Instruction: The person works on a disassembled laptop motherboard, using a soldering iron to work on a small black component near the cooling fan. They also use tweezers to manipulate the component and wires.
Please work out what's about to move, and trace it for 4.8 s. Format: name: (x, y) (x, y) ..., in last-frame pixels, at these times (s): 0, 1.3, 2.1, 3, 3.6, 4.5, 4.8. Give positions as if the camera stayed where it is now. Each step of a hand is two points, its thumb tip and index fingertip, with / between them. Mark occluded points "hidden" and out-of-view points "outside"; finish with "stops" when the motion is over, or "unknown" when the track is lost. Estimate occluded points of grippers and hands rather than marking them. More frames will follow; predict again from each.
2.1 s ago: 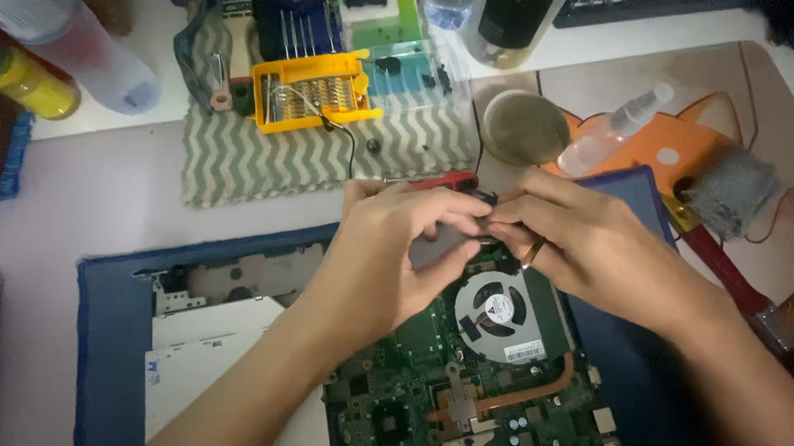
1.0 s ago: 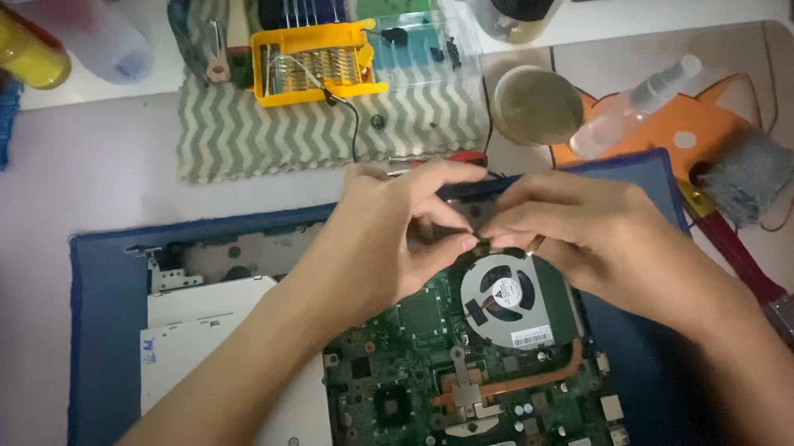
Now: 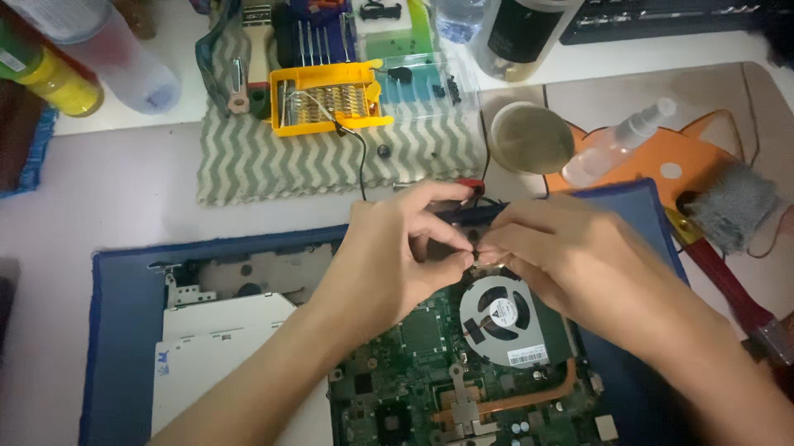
metal tweezers: hidden (506, 263) (514, 269) (534, 265) (534, 271) (512, 268) (523, 247)
left hand: (470, 259)/(475, 213) (469, 259)/(476, 193) (461, 264)/(465, 216) (463, 264)/(452, 220) (461, 268)/(455, 224) (463, 264)/(473, 215) (468, 269)/(479, 206)
right hand: (524, 256)/(489, 254) (522, 259)/(487, 262) (514, 262)/(493, 263) (490, 272)/(474, 238) (492, 269)/(460, 246) (508, 270)/(491, 263) (503, 272)/(489, 258)

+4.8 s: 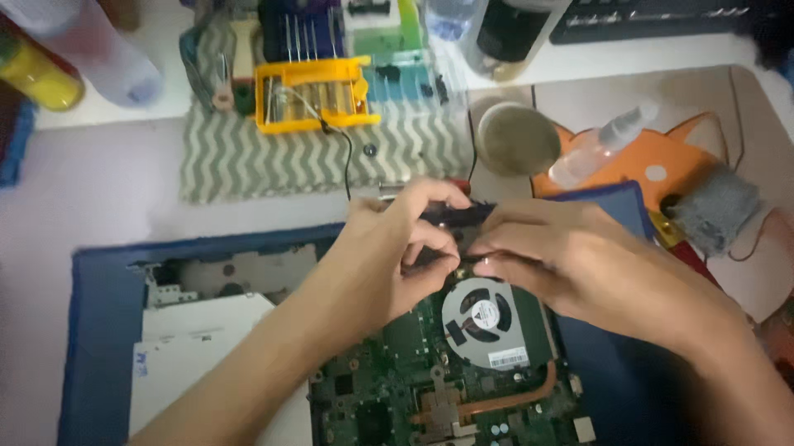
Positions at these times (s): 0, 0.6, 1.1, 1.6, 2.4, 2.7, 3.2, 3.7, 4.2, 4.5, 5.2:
metal tweezers: (507, 248) (534, 197) (507, 208) (506, 211) (504, 213) (504, 212) (505, 210) (503, 213) (503, 212) (502, 212) (499, 207)
small black connector with short wires: (466, 258) (493, 250) (484, 251) (480, 251) (476, 250) (478, 250) (477, 250) stops
left hand: (452, 269)/(463, 207) (462, 294)/(472, 276) (481, 338)/(465, 272) (478, 331)/(457, 278) (478, 329)/(453, 276) (477, 327)/(453, 275) (481, 328)/(453, 276) (478, 327)/(453, 277) (479, 329)/(452, 278) (479, 330)/(449, 279) (477, 324)/(448, 274)
right hand: (486, 273)/(473, 259) (518, 207)/(523, 240) (488, 224)/(500, 224) (487, 223)/(502, 228) (483, 227)/(493, 227) (484, 228)/(491, 227) (485, 228)/(493, 227) (484, 231)/(490, 227) (484, 230)/(490, 227) (484, 230)/(491, 229) (483, 214)/(490, 225)

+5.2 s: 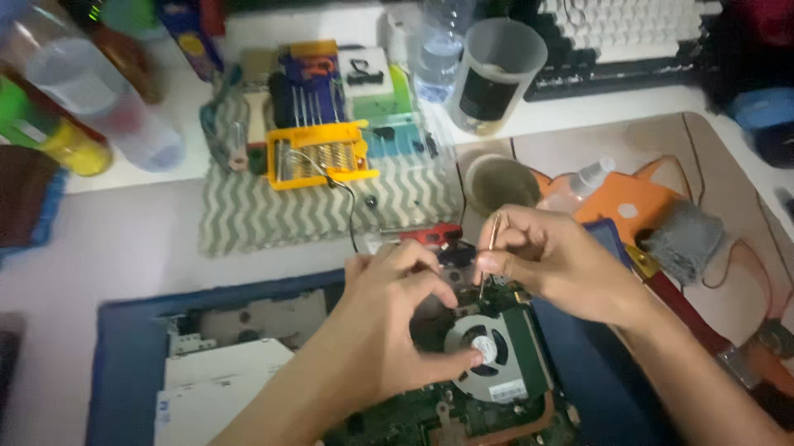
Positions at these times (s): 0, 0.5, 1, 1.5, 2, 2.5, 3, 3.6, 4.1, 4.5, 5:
metal tweezers: (490, 251) (495, 250) (494, 249) (496, 249) (498, 250) (499, 250) (532, 219) (512, 278) stops
small black connector with short wires: (471, 296) (478, 296) (473, 295) (478, 296) (481, 295) (479, 294) (489, 292) (475, 291) (472, 298) (473, 310) (472, 307)
left hand: (478, 360)/(449, 314) (487, 406)/(453, 310) (495, 404)/(458, 312) (490, 407)/(456, 312) (493, 408)/(455, 311) (494, 411)/(456, 312) (491, 409)/(475, 313) (481, 406)/(470, 300) (449, 297)/(448, 298) (454, 315)/(451, 326) (456, 312)/(455, 321)
right hand: (477, 258)/(484, 268) (480, 260)/(487, 267) (476, 263)/(489, 268) (478, 268)/(489, 271) (481, 269)/(485, 267) (485, 266)/(487, 270) (519, 217)/(507, 211) (497, 307)/(489, 300) (494, 317)/(537, 326) (485, 312)/(484, 320) (483, 306)/(476, 312)

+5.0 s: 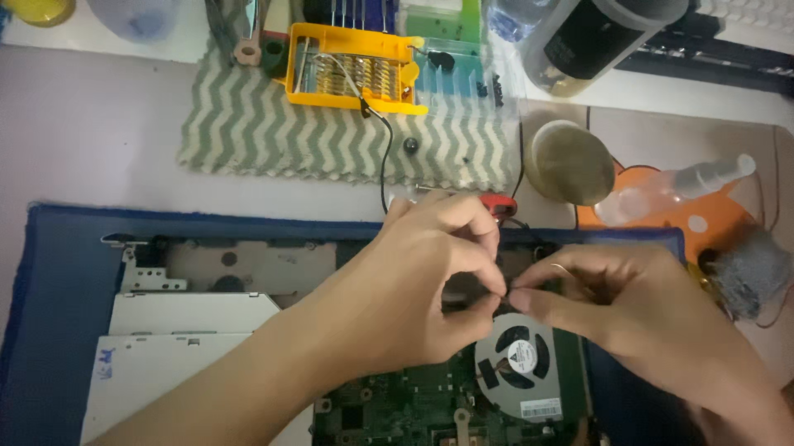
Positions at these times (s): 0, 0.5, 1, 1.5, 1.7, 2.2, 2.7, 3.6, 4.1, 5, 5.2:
metal tweezers: (561, 269) (563, 270) (564, 272) (569, 277) (572, 274) (578, 267) (631, 252) (695, 240) (669, 240) (680, 175) (594, 204)
small black connector with short wires: (506, 299) (508, 301) (508, 301) (505, 288) (511, 287) (519, 278) (510, 278) stops
left hand: (498, 304)/(492, 315) (491, 304)/(501, 312) (480, 313)/(502, 314) (493, 302)/(483, 308) (501, 300)/(492, 307) (514, 289)/(513, 286) (521, 320)/(516, 320) (495, 309)/(523, 282) (526, 316)/(554, 273) (496, 304)/(537, 268) (497, 281)/(526, 262)
right hand: (516, 298)/(502, 302) (515, 300)/(507, 304) (514, 302)/(506, 302) (515, 289)/(496, 287) (522, 283)/(512, 296) (524, 274)/(513, 293) (571, 238)/(576, 296) (698, 216)/(671, 259) (626, 228)/(575, 224) (666, 198)/(606, 169) (617, 238)/(579, 165)

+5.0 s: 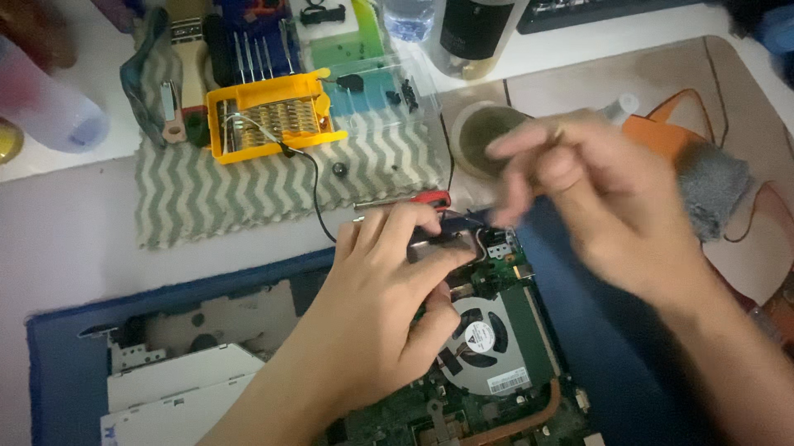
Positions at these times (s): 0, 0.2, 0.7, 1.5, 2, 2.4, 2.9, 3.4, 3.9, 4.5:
metal tweezers: (552, 142) (500, 185) (541, 219) (537, 230) (533, 238) (530, 232) (527, 225) hidden hidden hidden
thin black cable with white end: (316, 177) (316, 177) (316, 177) (316, 177) (316, 177) (316, 177) (316, 176) (295, 177) (309, 196) (317, 208)
left hand: (438, 301)/(471, 256) (434, 279)/(462, 253) (451, 304)/(480, 265) (423, 255)/(432, 240) (402, 245)/(410, 220) (402, 240)/(408, 230) (410, 242)/(409, 239) (411, 232)/(402, 236) (425, 242)/(430, 229) (434, 249)/(428, 241)
right hand: (542, 168)/(495, 153) (531, 210)/(474, 154) (522, 238)/(502, 231) (529, 234)/(502, 239) (533, 228)/(505, 253) (524, 226)/(489, 231) (547, 228)/(498, 245) (525, 249)/(496, 247) (516, 241)/(497, 256) (540, 229)/(508, 239)

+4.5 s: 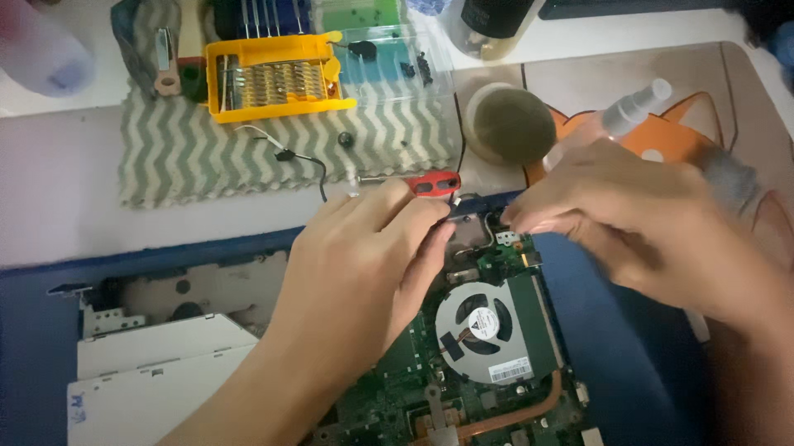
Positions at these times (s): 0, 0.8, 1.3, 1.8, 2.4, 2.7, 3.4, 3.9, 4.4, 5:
metal tweezers: hidden hidden hidden hidden (534, 257) (536, 264) (537, 213) (538, 165) (496, 171) (484, 153)
thin black cable with white end: (323, 176) (337, 216) (343, 216) (335, 218) (360, 211) (347, 208) (263, 239) (274, 258) (238, 277) (261, 275)
left hand: (445, 228)/(439, 219) (474, 278)/(433, 298) (488, 272)/(474, 275) (487, 254)/(464, 255) (503, 298)/(487, 307) (496, 290)/(491, 302) (461, 240)/(434, 277) (506, 374)/(432, 327) (478, 246)/(429, 255) (489, 261)/(469, 242)
right hand: (556, 216)/(522, 224) (567, 186)/(551, 172) (550, 205)/(514, 198) (520, 220)/(499, 196) (535, 257)/(521, 256) (537, 260)/(477, 259) (490, 247)/(514, 228) (561, 137)/(526, 171) (501, 150)/(487, 176) (487, 173)/(518, 198)

